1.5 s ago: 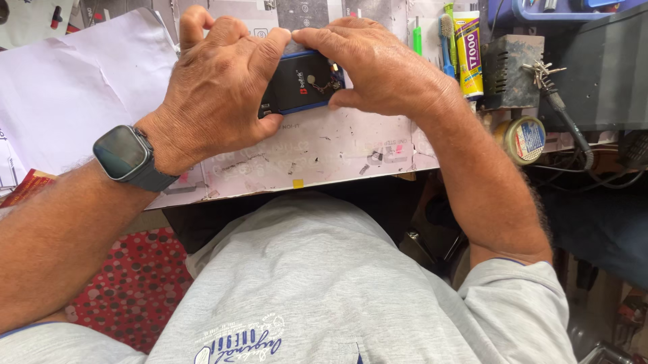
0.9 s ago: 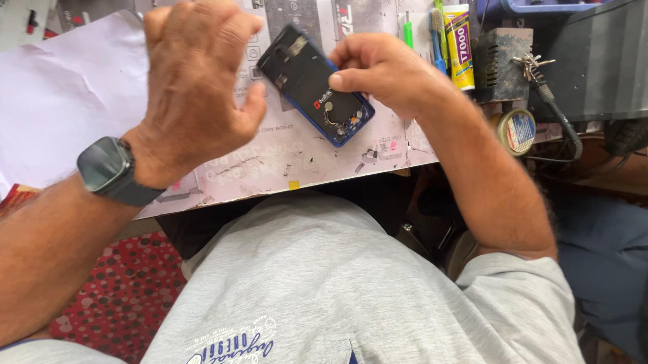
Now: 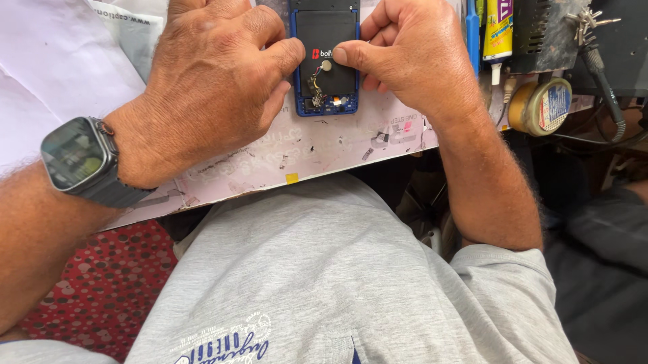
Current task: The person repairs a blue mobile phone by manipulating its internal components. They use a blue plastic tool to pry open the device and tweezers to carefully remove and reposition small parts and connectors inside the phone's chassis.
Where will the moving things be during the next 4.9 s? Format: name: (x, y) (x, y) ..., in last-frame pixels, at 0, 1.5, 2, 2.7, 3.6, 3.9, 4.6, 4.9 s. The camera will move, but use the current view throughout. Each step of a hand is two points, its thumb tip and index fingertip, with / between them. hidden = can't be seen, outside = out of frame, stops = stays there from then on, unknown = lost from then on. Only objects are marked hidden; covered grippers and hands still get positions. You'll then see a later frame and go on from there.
blue mobile phone with open back: (326, 42) (317, 41) (315, 44) (316, 38) (306, 41) (312, 46) (314, 41) (314, 38)
blue toothbrush: (471, 25) (471, 25) (471, 25) (471, 25) (471, 25) (441, 37) (395, 55) (376, 63)
left hand: (279, 78)/(284, 65) (276, 75)/(286, 62) (278, 78)/(283, 65) (296, 101)/(291, 61) (288, 100)/(281, 63) (297, 104)/(288, 64) (300, 93)/(286, 65) (303, 81)/(282, 60)
right hand: (338, 51)/(356, 46) (324, 81)/(318, 62) (321, 81)/(321, 65) (526, 67)/(542, 57) outside outside outside (377, 75)/(383, 53)

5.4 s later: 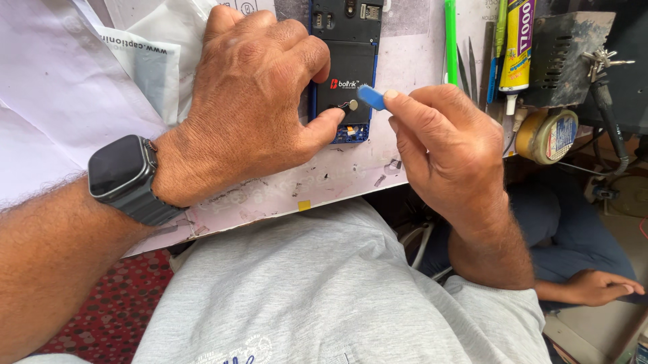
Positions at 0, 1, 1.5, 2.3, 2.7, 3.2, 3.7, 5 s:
blue toothbrush: (397, 109) (380, 113) (380, 113) (479, 62) (496, 65) stops
small flex circuit with vibration motor: (343, 107) (336, 109) (338, 108) (337, 119) stops
left hand: (338, 114)/(311, 87) (337, 113)/(311, 85) (335, 113)/(309, 85) (315, 114)/(314, 90) (305, 105)/(316, 98) (299, 103)/(320, 94) (288, 91)/(318, 81) (285, 89)/(329, 71)
right hand: (389, 116)/(387, 95) (372, 116)/(365, 98) (369, 117)/(365, 100) (465, 60)/(475, 45) (375, 114)/(360, 93) (375, 115)/(372, 92) (380, 104)/(353, 98) (375, 119)/(367, 99)

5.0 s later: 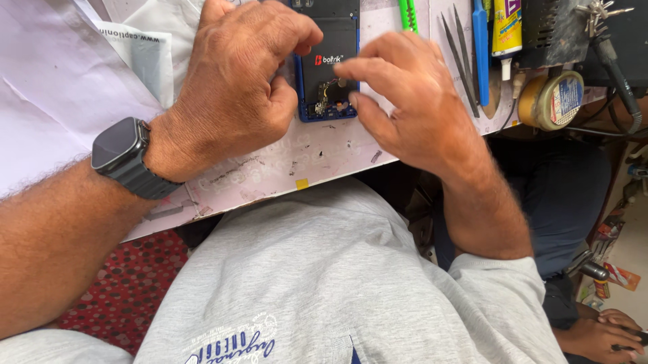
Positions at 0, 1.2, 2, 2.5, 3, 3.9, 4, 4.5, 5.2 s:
small flex circuit with vibration motor: (324, 95) (324, 95) (330, 104) (330, 108) (340, 112) (337, 122) (339, 121) (340, 119) (346, 118)
left hand: (267, 70)/(307, 48) (259, 61)/(301, 46) (266, 63)/(303, 47) (268, 61)/(305, 46) (268, 61)/(306, 43) (271, 65)/(307, 44) (283, 75)/(310, 45) (325, 130)/(320, 96) (328, 123)/(316, 121)
right hand: (360, 97)/(350, 76) (341, 92)/(337, 84) (342, 97)/(346, 92) (346, 103)/(337, 99) (355, 118)/(346, 117) (352, 127)/(347, 124) (349, 130)/(350, 121) (345, 129)/(362, 112) (362, 121)/(366, 107)

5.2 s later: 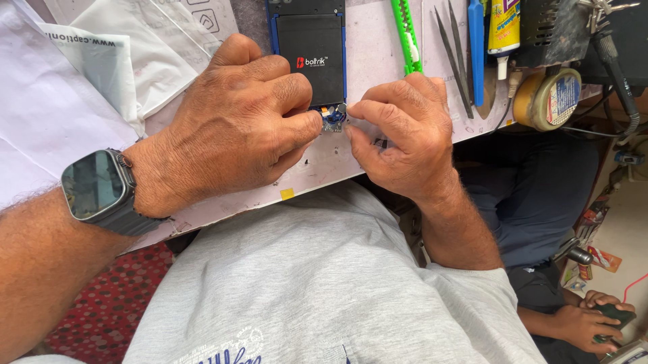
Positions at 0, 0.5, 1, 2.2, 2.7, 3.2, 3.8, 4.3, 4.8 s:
blue mobile phone with open back: (309, 53) (310, 51) (311, 50) (309, 53) (309, 53) (305, 52) (302, 51) (308, 49) (300, 80)
small flex circuit with vibration motor: (333, 125) (334, 126) (333, 126) (326, 130) (326, 129) (326, 127) (326, 127) (336, 118) (344, 144)
left hand: (313, 131)/(300, 130) (310, 130)/(298, 132) (313, 124)/(303, 130) (312, 137)/(300, 130) (312, 141)/(302, 127) (293, 136)/(304, 113) (286, 120)/(285, 94) (299, 124)/(291, 109) (299, 110)/(314, 62)
right hand: (351, 125)/(355, 111) (353, 121)/(353, 109) (346, 116)/(346, 106) (344, 125)/(338, 113) (345, 124)/(338, 110) (362, 113)/(356, 102) (348, 83)/(356, 40) (335, 66)/(326, 61) (325, 86)/(318, 80)

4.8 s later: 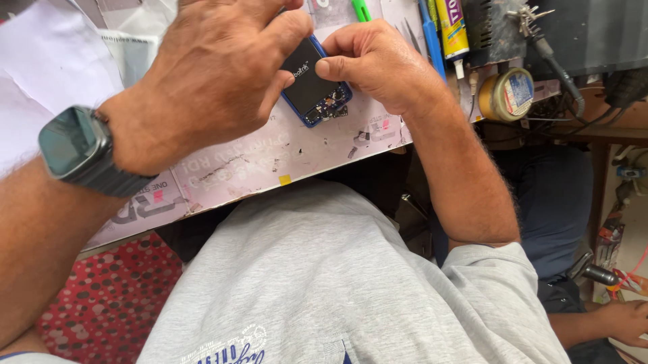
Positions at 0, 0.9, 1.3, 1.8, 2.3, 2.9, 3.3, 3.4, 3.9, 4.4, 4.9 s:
blue mobile phone with open back: (294, 59) (268, 54) (274, 47) stops
left hand: (293, 79)/(302, 30) (304, 86)/(299, 78) (321, 103)/(309, 84) (319, 102)/(313, 89) (321, 97)/(315, 86) stops
right hand: (316, 69)/(311, 66) (339, 121)/(343, 100) (335, 116)/(344, 105) (334, 117)/(342, 99) (333, 122)/(338, 95) (331, 122)/(334, 93) (331, 119)/(334, 93) (331, 120)/(336, 93) (337, 124)/(349, 102) (337, 117)/(347, 103) (338, 118)/(349, 103)

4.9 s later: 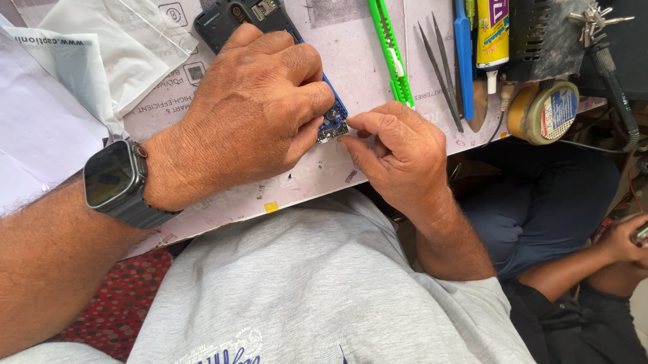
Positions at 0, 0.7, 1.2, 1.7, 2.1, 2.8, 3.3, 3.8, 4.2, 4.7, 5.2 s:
left hand: (325, 118)/(318, 108) (325, 126)/(328, 120) (327, 127)/(322, 125) (327, 125)/(323, 122) (327, 127)/(325, 120) (324, 123)/(322, 116) stops
right hand: (342, 136)/(355, 123) (338, 136)/(355, 126) (340, 133)/(355, 123) (341, 133)/(355, 122) (340, 130)/(354, 117) (338, 129)/(349, 117) (337, 127)/(348, 114) (338, 124)/(349, 113) (336, 125)/(348, 114) (341, 124)/(349, 113) (341, 121)/(343, 113)

